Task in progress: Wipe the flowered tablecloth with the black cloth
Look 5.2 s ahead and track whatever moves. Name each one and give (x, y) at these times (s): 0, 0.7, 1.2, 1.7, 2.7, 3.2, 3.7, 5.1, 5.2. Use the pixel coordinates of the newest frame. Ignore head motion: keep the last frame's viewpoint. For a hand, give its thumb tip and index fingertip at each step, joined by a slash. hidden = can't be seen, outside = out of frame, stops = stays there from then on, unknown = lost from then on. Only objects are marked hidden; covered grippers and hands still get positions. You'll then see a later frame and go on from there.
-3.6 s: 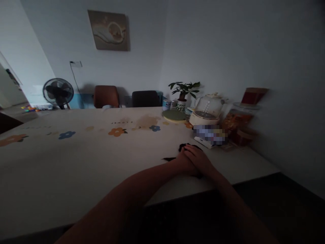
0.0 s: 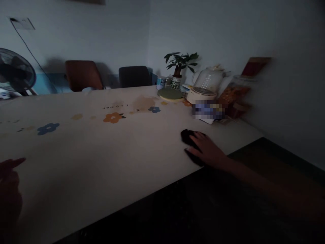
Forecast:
black cloth: (193, 145) (61, 188) (82, 189) (122, 175) (63, 132) (40, 124) (24, 141) (57, 128) (61, 121)
right hand: (187, 149)/(188, 136) (45, 226)/(61, 187) (72, 212)/(74, 182) (139, 135)/(134, 138) (151, 123)/(149, 130) (158, 120)/(157, 127) (154, 122)/(154, 130) (151, 126)/(151, 133) (151, 126)/(151, 133)

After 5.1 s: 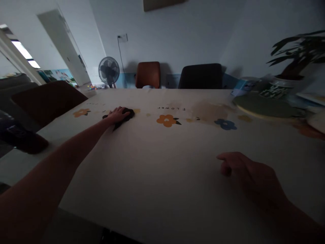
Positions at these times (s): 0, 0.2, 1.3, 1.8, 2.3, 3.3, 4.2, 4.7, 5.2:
black cloth: (121, 117) (125, 112) (154, 194) (77, 168) (116, 178) (258, 216) (127, 186) (274, 234) (295, 208)
left hand: (129, 111)/(125, 108) (130, 107)/(124, 105) (166, 208)/(172, 176) (87, 164)/(93, 150) unknown
right hand: (226, 155)/(218, 162) (226, 154)/(218, 163) (230, 153)/(225, 164) (227, 154)/(221, 162) (228, 152)/(222, 160) (280, 215)/(265, 186) (119, 204)/(128, 186) outside/(267, 226) (280, 211)/(276, 186)

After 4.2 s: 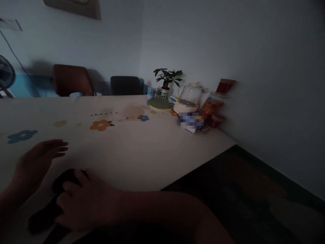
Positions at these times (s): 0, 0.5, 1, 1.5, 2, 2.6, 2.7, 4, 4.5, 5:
black cloth: (60, 202) (165, 164) (170, 148) (131, 125) (45, 135) (51, 131) (73, 124) hidden hidden outside
right hand: (51, 224)/(63, 201) (169, 166)/(164, 162) (166, 152)/(165, 142) (122, 128)/(129, 122) (27, 148)/(37, 133) (42, 134)/(49, 128) (65, 126)/(71, 122) unknown

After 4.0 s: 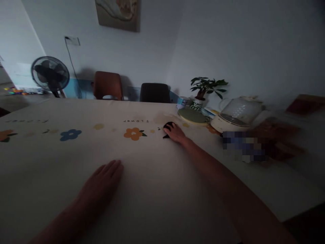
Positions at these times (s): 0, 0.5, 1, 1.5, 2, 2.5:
black cloth: hidden hidden (37, 156) (139, 144) (201, 141) (178, 129)
left hand: (110, 179)/(122, 168) (116, 173)/(120, 169) (97, 178)/(105, 178) (97, 162)/(104, 163) (117, 171)/(106, 185) unknown

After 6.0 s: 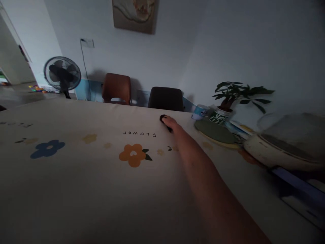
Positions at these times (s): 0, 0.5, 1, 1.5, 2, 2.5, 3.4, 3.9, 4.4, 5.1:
black cloth: (165, 121) (90, 126) (123, 127) (188, 137) (173, 143) (89, 136) (162, 129) (204, 144) (222, 157) (117, 153)
right hand: (159, 121)/(161, 120) (83, 130)/(88, 125) (121, 129)/(123, 125) (185, 140)/(188, 135) (168, 145)/(170, 139) (76, 139)/(88, 132) (156, 132)/(160, 127) (202, 148)/(205, 143) (216, 162)/(220, 156) (105, 157)/(116, 148)

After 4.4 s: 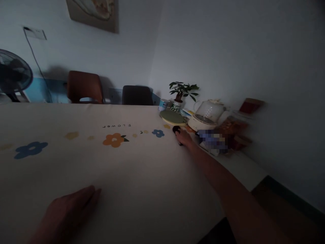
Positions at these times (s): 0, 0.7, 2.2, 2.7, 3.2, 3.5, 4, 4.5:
black cloth: (177, 131) (102, 141) (152, 113) (91, 115) (71, 126) (134, 117) (156, 123) (78, 140)
left hand: (97, 190)/(89, 205) (92, 188)/(94, 194) unknown
right hand: (174, 135)/(176, 132) (93, 144)/(100, 138) (146, 115)/(149, 113) (79, 121)/(79, 119) (65, 130)/(66, 126) (130, 123)/(132, 119) (148, 128)/(150, 124) (60, 153)/(63, 143)

